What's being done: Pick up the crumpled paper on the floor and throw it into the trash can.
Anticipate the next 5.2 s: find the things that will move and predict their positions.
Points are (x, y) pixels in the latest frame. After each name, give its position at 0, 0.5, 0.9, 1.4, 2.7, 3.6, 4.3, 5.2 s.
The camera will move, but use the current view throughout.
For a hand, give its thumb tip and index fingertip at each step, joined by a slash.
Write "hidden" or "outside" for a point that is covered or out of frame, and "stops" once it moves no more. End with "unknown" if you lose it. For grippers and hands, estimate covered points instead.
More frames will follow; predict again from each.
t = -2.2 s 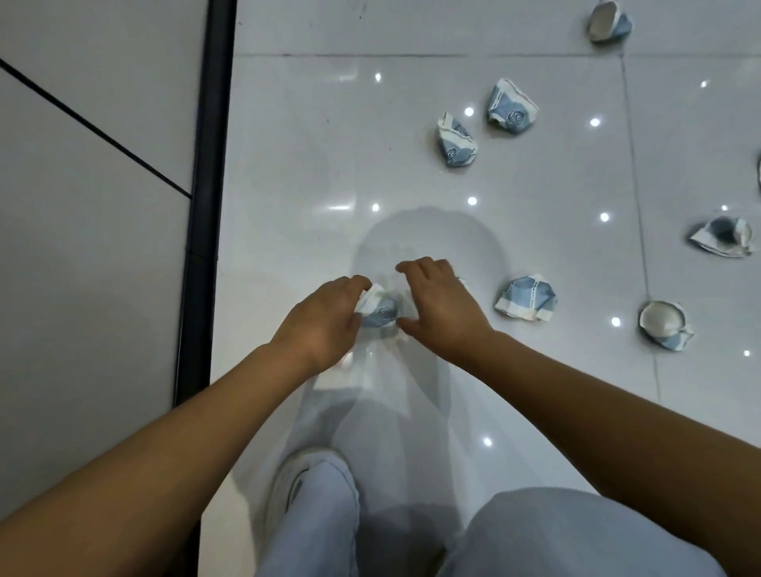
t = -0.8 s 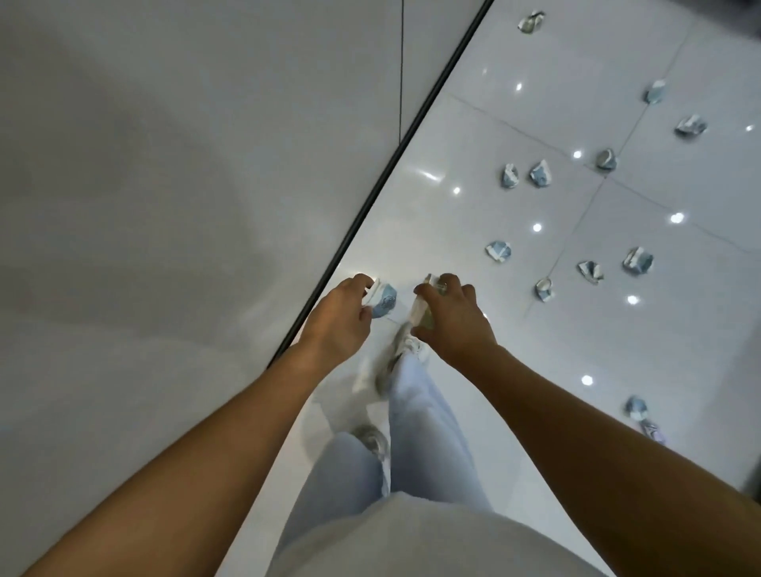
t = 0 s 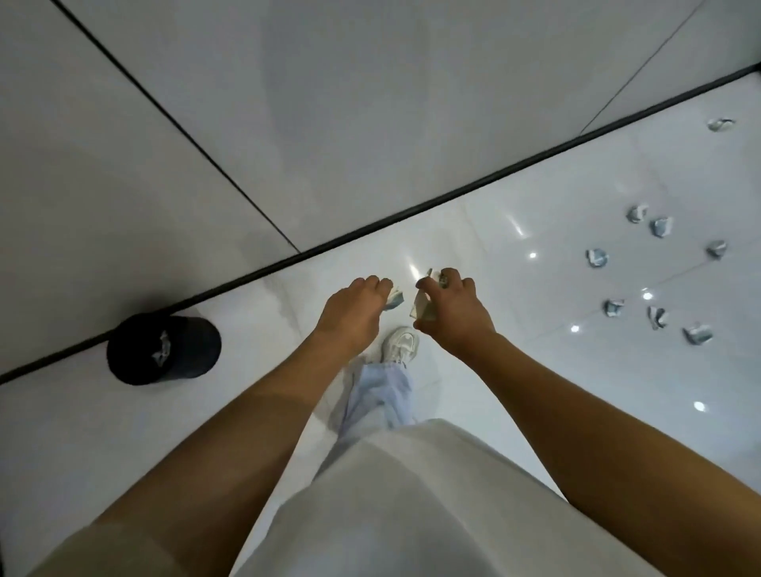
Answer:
crushed blue-and-white paper cup: (394, 299) (157, 414) outside outside (34, 361) hidden hidden hidden
crushed green-and-white paper cup: (424, 297) (202, 386) (32, 402) (18, 369) hidden hidden hidden hidden
left hand: (367, 306)/(386, 281) (139, 433)/(144, 397) outside outside (37, 376)/(41, 363) (140, 376)/(156, 350) (470, 479)/(473, 455) outside
right hand: (416, 321)/(421, 282) (203, 414)/(196, 370) (30, 430)/(24, 385) (19, 390)/(10, 357) (73, 376)/(77, 347) (176, 393)/(207, 363) (497, 543)/(527, 537) outside

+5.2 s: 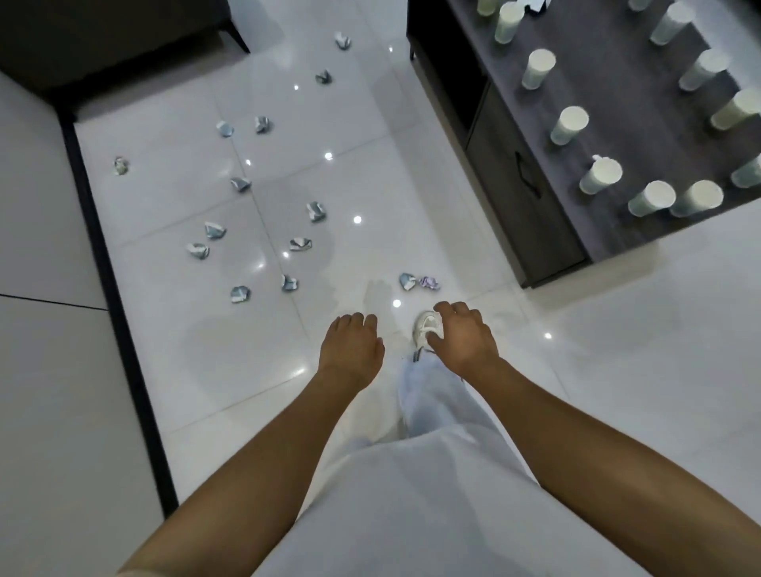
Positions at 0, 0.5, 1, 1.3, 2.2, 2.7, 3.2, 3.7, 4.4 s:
crumpled blue-and-white paper cup: (408, 282) (408, 282) (408, 282) (408, 282) (399, 285) (394, 287) (385, 293) (364, 347) (281, 560)
crumpled purple paper: (428, 283) (428, 283) (428, 283) (428, 283) (428, 283) (428, 279) (417, 290) (381, 238) (263, 526)
left hand: (377, 334)/(371, 318) (411, 231)/(402, 226) (389, 265)/(385, 262) (381, 278)/(378, 274) (394, 268)/(397, 264) (389, 273)/(393, 269) (380, 277)/(384, 273) (354, 256)/(359, 240) outside
right hand: (431, 328)/(438, 304) (451, 240)/(456, 226) (410, 272)/(414, 260) (400, 281)/(402, 268) (396, 277)/(397, 252) (420, 281)/(418, 264) (416, 284)/(409, 275) (378, 231)/(365, 220) (269, 553)/(232, 576)

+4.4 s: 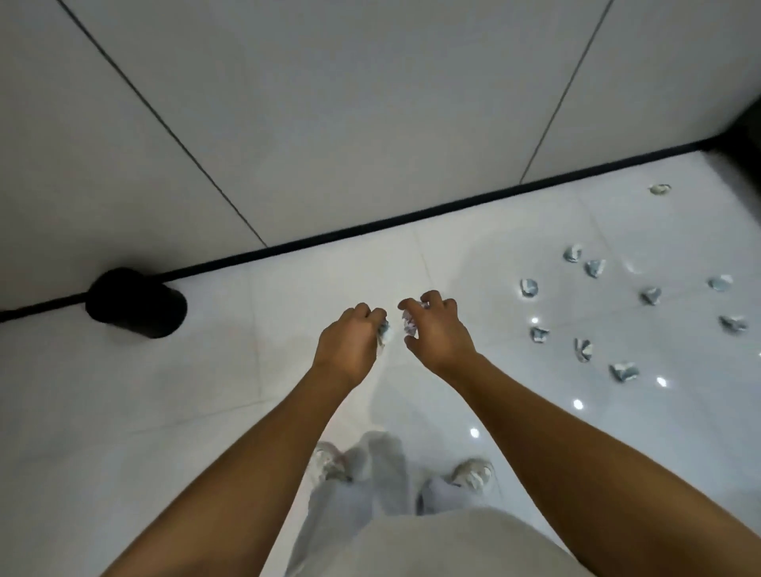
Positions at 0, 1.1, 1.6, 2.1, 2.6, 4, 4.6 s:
crumpled blue-and-white paper cup: (383, 332) outside outside (26, 284) (68, 276) hidden hidden
crumpled purple paper: (411, 321) outside outside outside (14, 260) outside hidden
left hand: (371, 333)/(382, 316) outside outside outside (22, 266)/(33, 262) (59, 223)/(72, 225) (260, 218)/(270, 220)
right hand: (414, 332)/(402, 305) outside outside outside/(8, 248) (35, 279)/(48, 265) (85, 250)/(109, 235) (271, 270)/(301, 264)

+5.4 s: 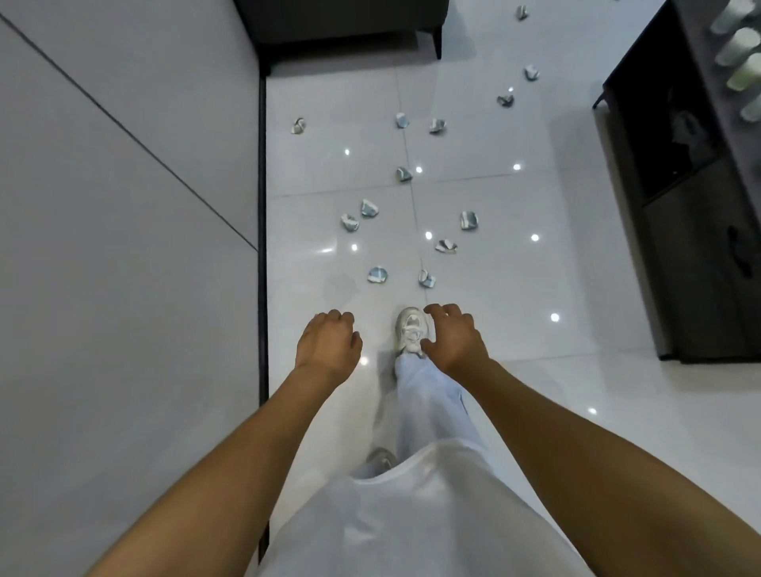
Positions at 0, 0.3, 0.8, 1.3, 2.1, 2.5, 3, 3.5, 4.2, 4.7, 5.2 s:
crushed blue-and-white paper cup: (377, 275) (377, 275) (377, 275) (377, 275) (378, 265) (384, 273) (394, 275) (397, 283) (432, 224) (469, 266) outside
crushed paper cup with round base: (427, 280) (427, 280) (427, 280) (427, 280) (427, 280) (427, 280) (427, 280) (425, 279) (455, 226) (482, 292) outside
left hand: (354, 325)/(347, 321) (368, 223)/(362, 222) (357, 229)/(354, 230) (356, 255)/(356, 253) (379, 258)/(381, 249) (383, 261)/(387, 257) (391, 272)/(394, 259) (393, 279)/(399, 269) (430, 217)/(439, 205) (472, 250)/(488, 249) outside
right hand: (424, 339)/(428, 309) (430, 235)/(432, 216) (399, 238)/(401, 225) (380, 277)/(376, 263) (379, 264)/(380, 246) (387, 266)/(388, 252) (411, 277)/(417, 261) (421, 285)/(424, 273) (454, 233)/(458, 213) (474, 304)/(500, 281) outside

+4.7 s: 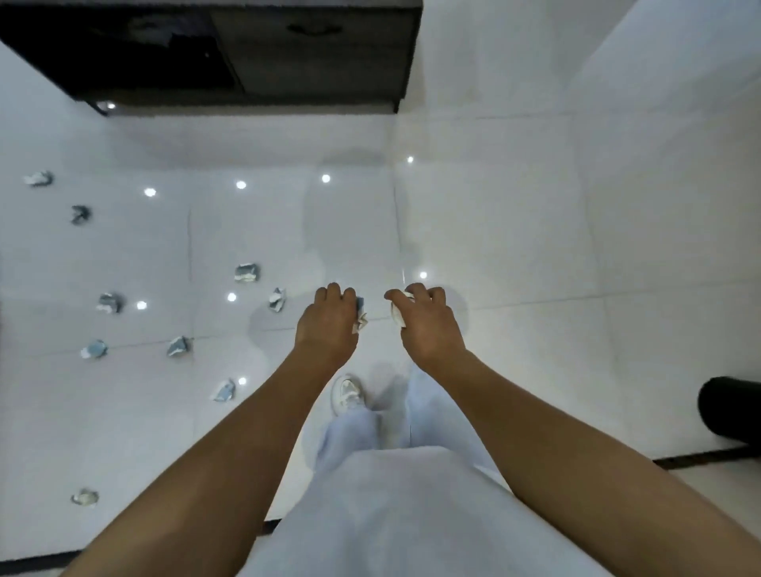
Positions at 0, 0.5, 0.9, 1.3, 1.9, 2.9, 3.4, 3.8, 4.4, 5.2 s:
crushed blue-and-white paper cup: (359, 314) (673, 347) outside outside outside outside hidden hidden hidden hidden
crushed paper cup with round base: (401, 309) (736, 368) outside outside outside hidden hidden hidden hidden hidden
left hand: (353, 318)/(349, 298) (684, 345)/(682, 330) outside outside outside outside outside outside outside (615, 336)/(576, 338)
right hand: (417, 321)/(389, 289) (743, 390)/(736, 344) outside outside outside outside outside outside outside (632, 301)/(594, 286)

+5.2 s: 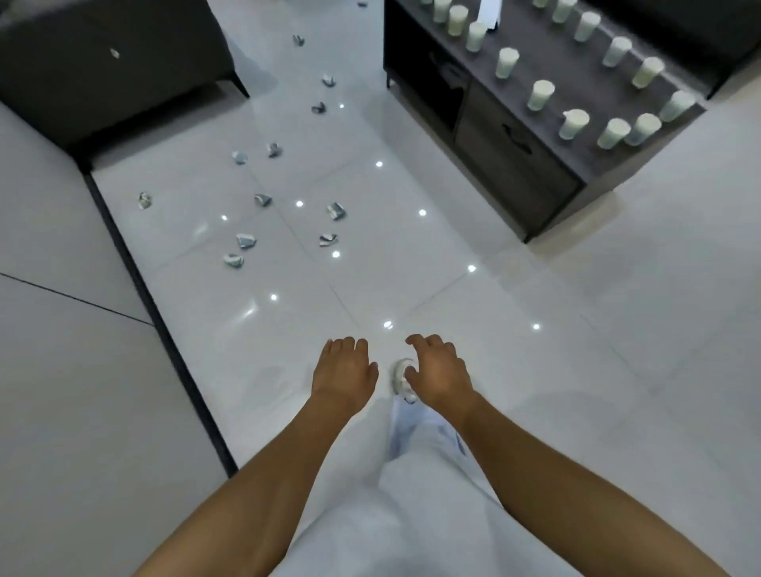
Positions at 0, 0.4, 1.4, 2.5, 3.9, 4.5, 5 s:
crushed blue-and-white paper cup: (234, 261) (234, 261) (234, 261) (234, 261) (207, 256) (210, 248) (221, 256)
left hand: (373, 359)/(361, 343) (341, 249)/(330, 245) (155, 130)/(153, 139) (155, 216)/(155, 217) (199, 246)/(206, 228) (197, 244)/(205, 235) (211, 252)/(216, 244)
right hand: (412, 364)/(409, 336) (374, 240)/(368, 222) (188, 121)/(186, 117) (196, 217)/(204, 210) (205, 248)/(207, 242) (230, 243)/(233, 230) (245, 248)/(243, 240)

